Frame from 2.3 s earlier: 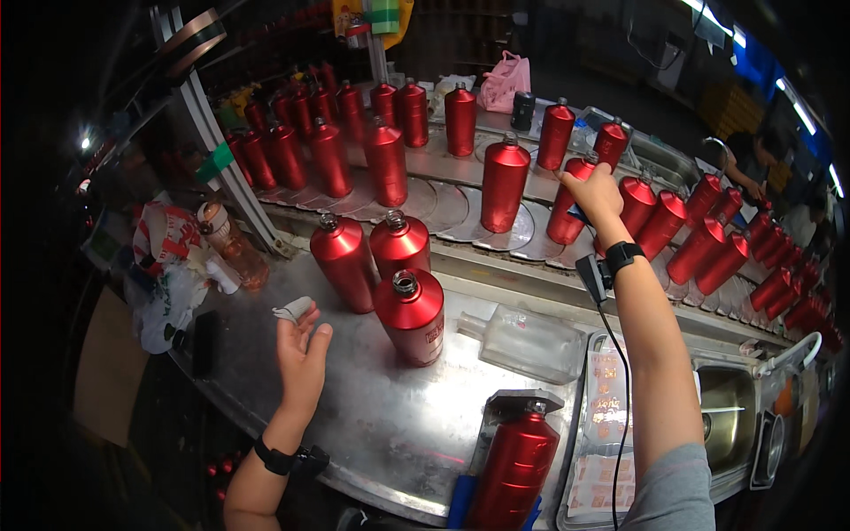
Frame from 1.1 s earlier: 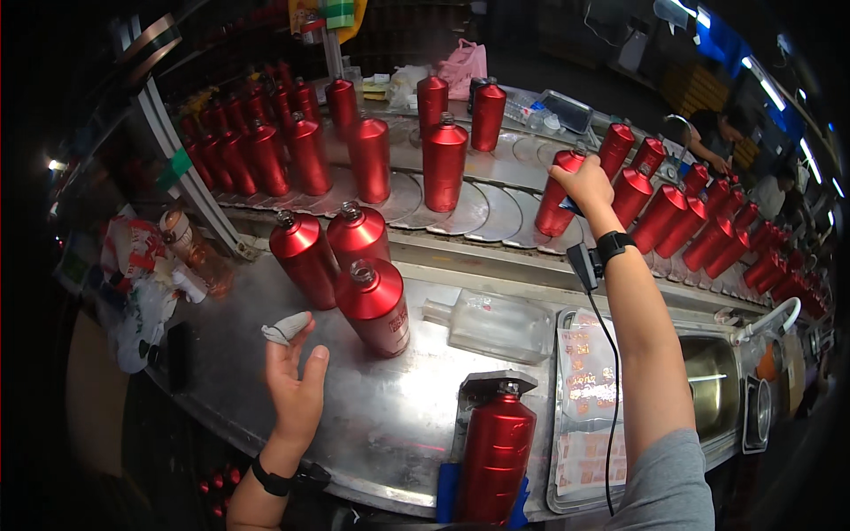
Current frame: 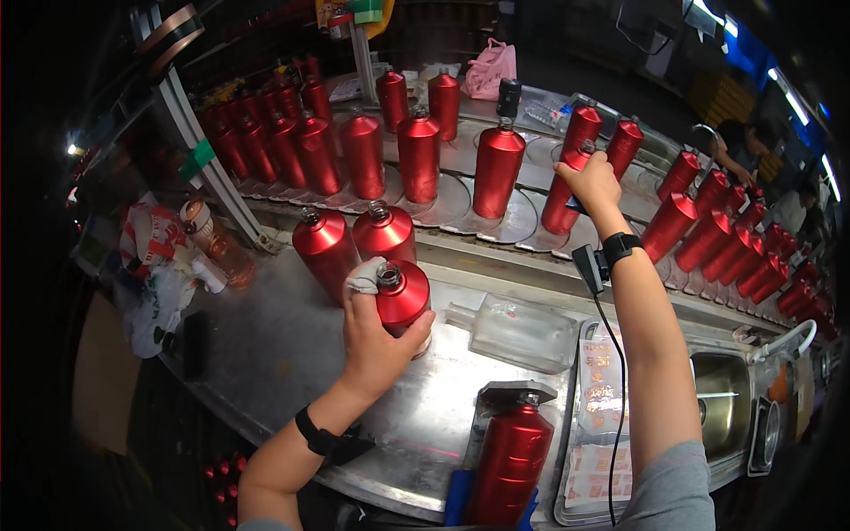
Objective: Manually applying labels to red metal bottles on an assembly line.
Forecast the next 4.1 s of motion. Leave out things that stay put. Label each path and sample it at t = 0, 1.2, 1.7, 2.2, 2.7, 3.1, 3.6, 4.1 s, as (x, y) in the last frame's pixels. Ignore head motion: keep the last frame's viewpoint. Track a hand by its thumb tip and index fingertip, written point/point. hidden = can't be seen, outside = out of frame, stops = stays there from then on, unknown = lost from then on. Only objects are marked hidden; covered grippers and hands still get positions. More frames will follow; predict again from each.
red metal bottle: (564, 194) (237, 326) (244, 317) (240, 324) stops
red metal bottle: hidden (596, 201) (635, 217) (599, 305) (307, 419) (237, 379) (223, 372) (224, 377)
red metal bottle: hidden hidden hidden hidden (652, 220) (670, 227) (696, 251) (706, 252)
small blue squeegee: (575, 206) (603, 218) (648, 229) (656, 233) (663, 237) (676, 238) (707, 267) (721, 269)
left hand: (426, 314)/(384, 263) (250, 322)/(199, 301) (258, 313)/(209, 303) (463, 449)/(389, 328) (313, 413)/(233, 361) (253, 374)/(201, 356) (237, 364)/(186, 358) (242, 377)/(197, 370)
right hand: (559, 166)/(595, 162) (587, 175)/(630, 176) (641, 188)/(671, 197) (621, 335)/(632, 241) (657, 192)/(696, 192) (674, 200)/(700, 211) (705, 222)/(728, 239) (716, 241)/(734, 237)

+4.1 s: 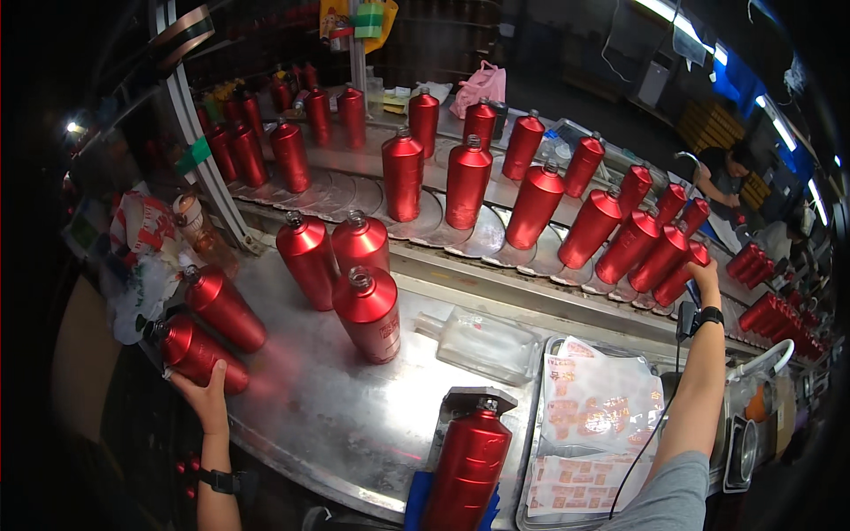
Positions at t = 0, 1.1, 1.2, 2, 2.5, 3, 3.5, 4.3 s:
red metal bottle: hidden (547, 212) (548, 211) (314, 371) (247, 332) (255, 343) (233, 336) (233, 336)
red metal bottle: hidden hidden hidden hidden (585, 230) (610, 255) (512, 333) (155, 385)
small blue squeegee: (693, 289) (553, 219) (555, 222) (575, 235) (586, 243) (617, 273) (624, 320) (627, 432)
left hand: (217, 362)/(176, 351) (186, 370)/(147, 352) (184, 372)/(144, 352) (361, 420)/(276, 317) (258, 334)/(204, 311) (267, 343)/(198, 319) (239, 410)/(202, 343) (171, 381)/(127, 352)
right hand: (688, 262)/(708, 259) (541, 182)/(581, 186) (543, 184)/(582, 187) (445, 320)/(455, 218) (579, 201)/(619, 206) (619, 235)/(647, 238) (513, 383)/(578, 273) (660, 386)/(631, 390)

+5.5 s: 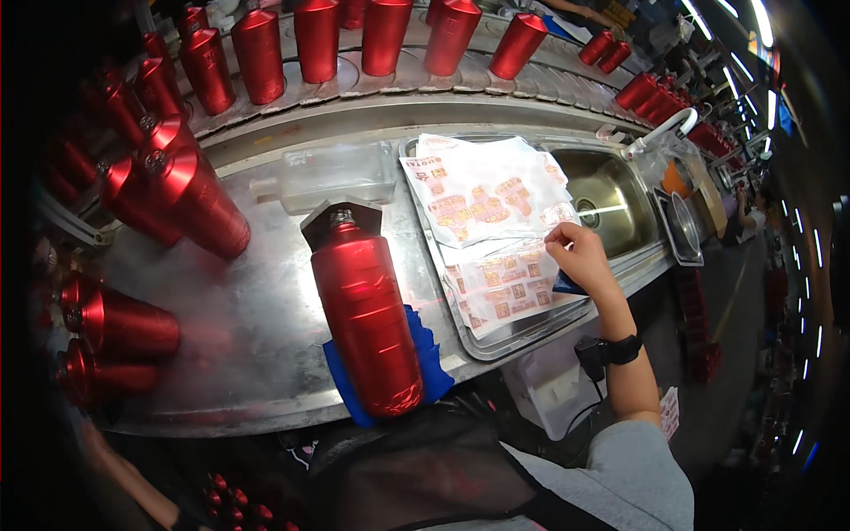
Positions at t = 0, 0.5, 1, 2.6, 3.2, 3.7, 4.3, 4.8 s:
clear label with gold lettering: hidden hidden hidden (491, 169) (355, 299) (362, 292) stops
small blue squeegee: (567, 284) (549, 233) (545, 189) (515, 206) (415, 244) (413, 291) (409, 293) hidden
left hand: (88, 430)/(81, 425) (252, 383)/(215, 335) (269, 368)/(238, 325) (362, 311)/(332, 261) (338, 304)/(325, 261) (361, 310)/(326, 263) (354, 307)/(328, 268) (353, 304)/(330, 269)
right hand: (551, 245)/(552, 241) (532, 204)/(540, 197) (534, 162)/(534, 142) (500, 164)/(504, 163) (381, 273)/(388, 261) (356, 257)/(367, 245) (352, 248)/(377, 229) (350, 245)/(376, 229)

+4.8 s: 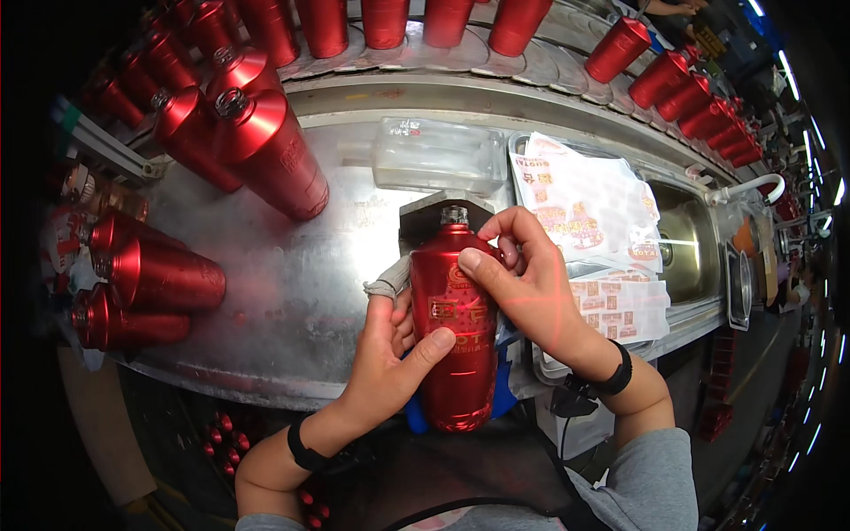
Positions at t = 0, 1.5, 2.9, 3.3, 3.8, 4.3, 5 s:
red metal bottle: (454, 327) (446, 319) (439, 314) (438, 315) stops
clear label with gold lettering: (457, 309) (451, 304) (443, 302) (440, 303) (440, 297) stops
left hand: (451, 332)/(420, 273) (438, 305)/(407, 244) (433, 302)/(401, 240) (429, 298)/(401, 240) (427, 270)/(402, 223) (426, 254)/(413, 218) (423, 259)/(406, 222)
right hand: (458, 260)/(487, 242) (458, 316)/(482, 240) (439, 277)/(469, 235) (434, 261)/(469, 234) (448, 270)/(464, 236) (445, 253)/(463, 232) (443, 250)/(459, 232)

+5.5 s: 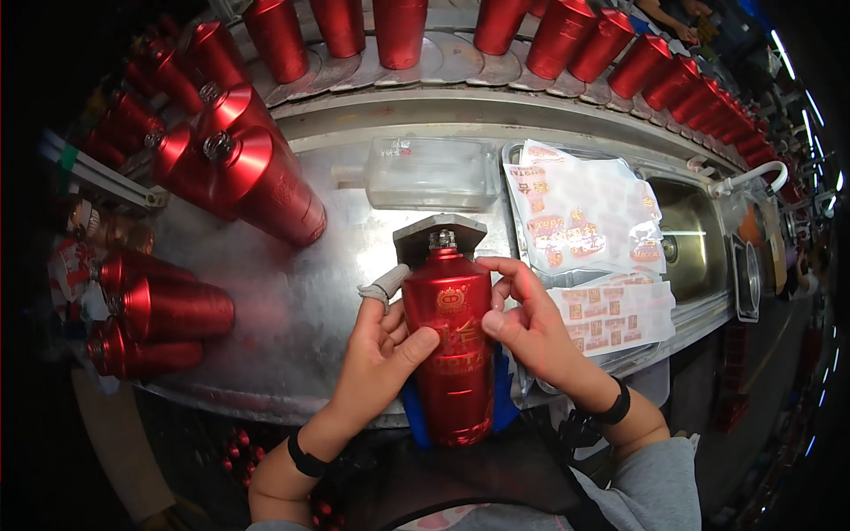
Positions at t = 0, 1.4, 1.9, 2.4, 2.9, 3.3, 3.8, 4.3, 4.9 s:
red metal bottle: (452, 345) (433, 340) (429, 340) stops
clear label with gold lettering: (456, 335) (434, 321) (432, 321) (425, 318) (423, 318) (424, 317) (422, 316) (426, 316) (429, 316)
left hand: (432, 325)/(404, 268) (337, 315)/(349, 278) (335, 319)/(349, 274) (376, 323)/(365, 299) (393, 318)/(374, 268) (390, 315)/(369, 270) (382, 314)/(366, 269) (402, 315)/(370, 258) (415, 306)/(382, 254)
right hand: (477, 317)/(480, 268) (455, 330)/(473, 253) (452, 326)/(470, 253) unknown

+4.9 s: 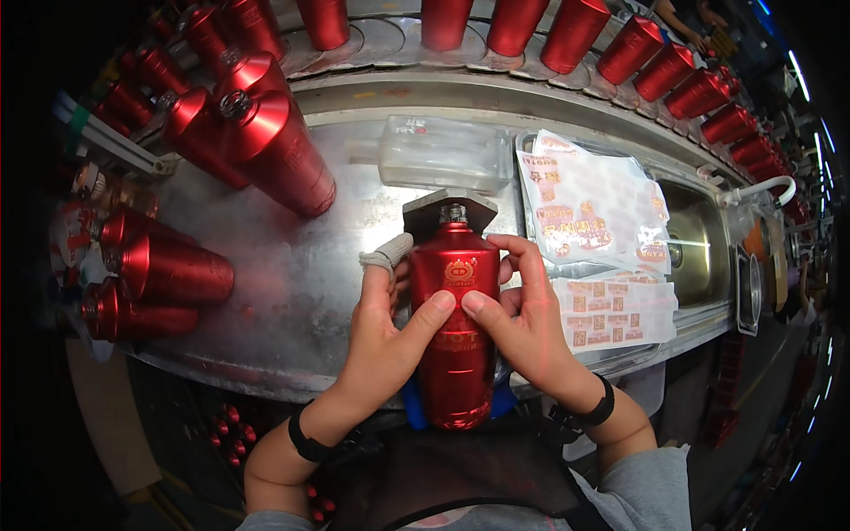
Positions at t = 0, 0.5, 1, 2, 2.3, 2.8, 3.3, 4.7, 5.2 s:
small blue squeegee: hidden (512, 374) (518, 368) (530, 357) (531, 355) (529, 370) hidden (525, 384) (569, 301)
left hand: (448, 296)/(411, 239) (461, 310)/(416, 244) (463, 306)/(424, 247) (449, 296)/(420, 245) (475, 303)/(423, 241) (454, 317)/(411, 252) (447, 337)/(421, 267) (452, 332)/(432, 272) (471, 352)/(433, 276)
right hand: (467, 300)/(492, 245) (471, 323)/(499, 244) (489, 305)/(499, 241) (498, 298)/(501, 240) (510, 288)/(501, 245) (503, 315)/(509, 248) (491, 340)/(510, 258) (495, 329)/(508, 260) (590, 243)/(568, 238)

